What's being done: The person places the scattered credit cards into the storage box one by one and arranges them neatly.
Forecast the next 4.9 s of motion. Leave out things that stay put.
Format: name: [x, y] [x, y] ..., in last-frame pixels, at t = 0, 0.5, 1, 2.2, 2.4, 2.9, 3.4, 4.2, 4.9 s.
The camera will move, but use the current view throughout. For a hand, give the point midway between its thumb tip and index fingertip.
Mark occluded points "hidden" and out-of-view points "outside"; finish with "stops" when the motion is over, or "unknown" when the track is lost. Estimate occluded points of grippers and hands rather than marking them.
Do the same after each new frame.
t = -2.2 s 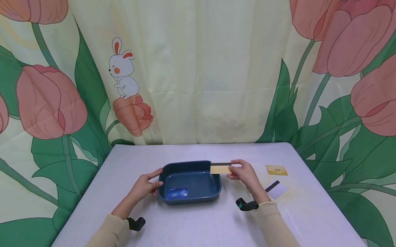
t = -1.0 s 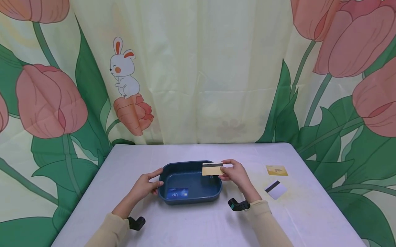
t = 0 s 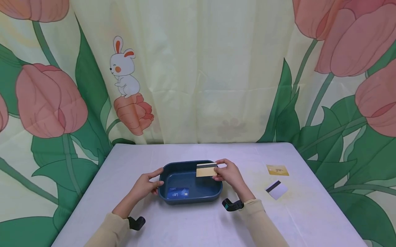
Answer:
gold credit card with black stripe: [207, 170] [203, 171] [201, 171] [195, 173] [193, 176] [190, 178] [190, 181] [192, 180] [188, 179]
right hand: [217, 167] [214, 168] [210, 168] [205, 170] [202, 173] [200, 176] [199, 177] [199, 178] [198, 180]

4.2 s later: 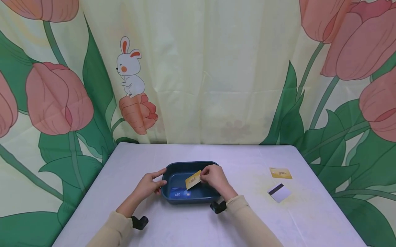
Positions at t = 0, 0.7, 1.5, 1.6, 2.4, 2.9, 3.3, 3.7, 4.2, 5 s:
gold credit card with black stripe: [194, 180] [190, 179] [184, 180] [183, 180] stops
right hand: [202, 179] [200, 181] [195, 183] [194, 183] [191, 185] [193, 186] [192, 182] [197, 173] [208, 166] [221, 165]

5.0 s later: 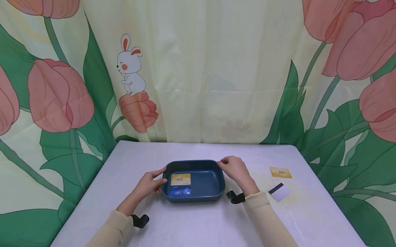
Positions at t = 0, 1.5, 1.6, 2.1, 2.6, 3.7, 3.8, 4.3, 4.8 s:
right hand: [221, 163] [251, 176] [251, 177] [256, 179] [266, 183] [281, 194] [280, 193] [279, 195] [277, 192]

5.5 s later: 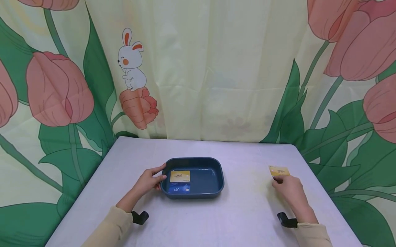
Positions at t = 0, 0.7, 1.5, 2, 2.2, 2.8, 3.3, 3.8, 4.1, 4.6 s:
silver-white credit card with black stripe: [278, 179] [272, 178] [266, 176] [259, 172] [256, 169] [242, 165] [233, 164] [220, 163] [217, 163] [212, 167]
right hand: [277, 182] [283, 176] [280, 174] [273, 170] [270, 168] [257, 165] [246, 164] [233, 164] [230, 164] [225, 167]

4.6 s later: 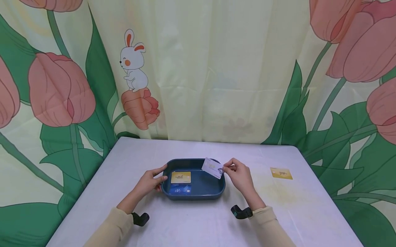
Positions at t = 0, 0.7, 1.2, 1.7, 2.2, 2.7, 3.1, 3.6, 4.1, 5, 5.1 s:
silver-white credit card with black stripe: [213, 168] [208, 174] [207, 178] [207, 184] [208, 187] [206, 188] stops
right hand: [226, 168] [220, 171] [217, 174] [217, 177] [217, 180] [217, 183] [216, 186] [216, 185] [216, 185] [226, 172] [228, 172]

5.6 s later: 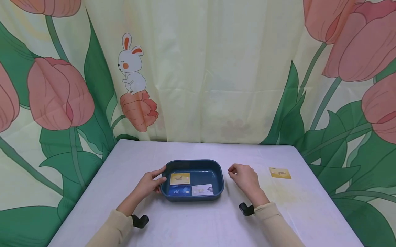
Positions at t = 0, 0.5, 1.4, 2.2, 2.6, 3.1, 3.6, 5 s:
right hand: [232, 173] [239, 174] [247, 174] [259, 174] [264, 175] [268, 172] [274, 174] [279, 173]

